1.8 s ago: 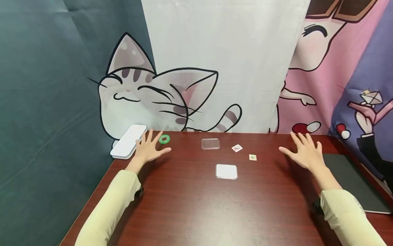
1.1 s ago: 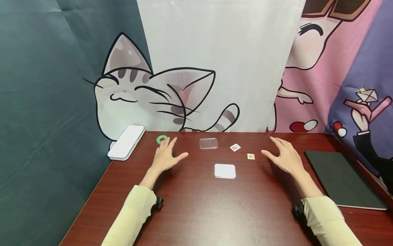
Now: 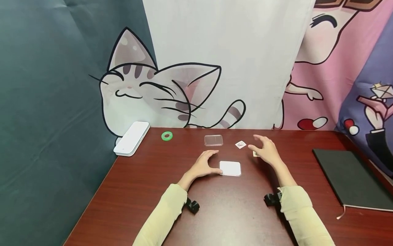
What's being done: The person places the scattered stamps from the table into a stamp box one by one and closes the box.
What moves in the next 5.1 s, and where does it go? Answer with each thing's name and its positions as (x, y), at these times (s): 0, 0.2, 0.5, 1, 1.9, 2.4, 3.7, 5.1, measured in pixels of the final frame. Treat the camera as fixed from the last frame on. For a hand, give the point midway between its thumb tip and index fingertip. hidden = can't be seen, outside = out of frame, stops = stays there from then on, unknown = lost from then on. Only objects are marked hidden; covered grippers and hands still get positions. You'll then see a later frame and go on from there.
white stamp with red picture: (241, 145) (241, 145) (241, 145) (240, 144) (241, 144) (240, 144) (233, 147) (228, 164)
right hand: (253, 141) (248, 141) (245, 141) (243, 144) (243, 144) (244, 143) (237, 145) (228, 162)

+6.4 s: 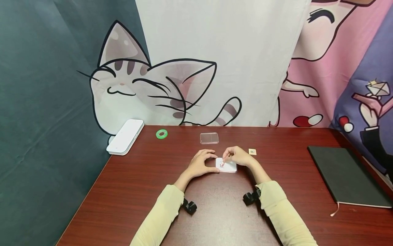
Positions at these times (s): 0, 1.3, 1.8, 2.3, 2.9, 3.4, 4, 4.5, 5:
right hand: (224, 161) (229, 150) (248, 144) (256, 148) (255, 150) stops

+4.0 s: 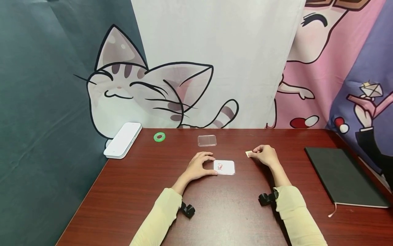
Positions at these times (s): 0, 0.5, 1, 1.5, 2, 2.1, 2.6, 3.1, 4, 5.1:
small yellow stamp: (249, 154) (249, 154) (249, 154) (244, 153) (235, 156) (232, 159) (230, 165) stops
right hand: (252, 154) (251, 154) (251, 153) (246, 152) (236, 155) (233, 157) (229, 162) stops

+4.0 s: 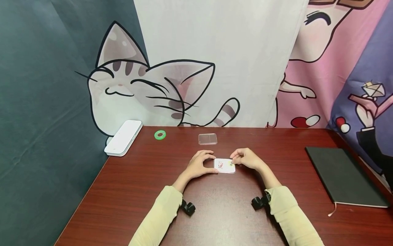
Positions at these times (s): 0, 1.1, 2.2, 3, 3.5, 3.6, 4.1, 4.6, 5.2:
clear plastic box lid: (208, 139) (208, 139) (208, 139) (208, 139) (209, 140) (210, 139) (218, 145) (225, 159) (224, 164)
left hand: (217, 166) (216, 164) (197, 140) (200, 140) (202, 141) (202, 141) (209, 147) (216, 159) (215, 167)
right hand: (232, 162) (232, 160) (221, 138) (215, 139) (217, 140) (217, 140) (226, 146) (235, 160) (233, 165)

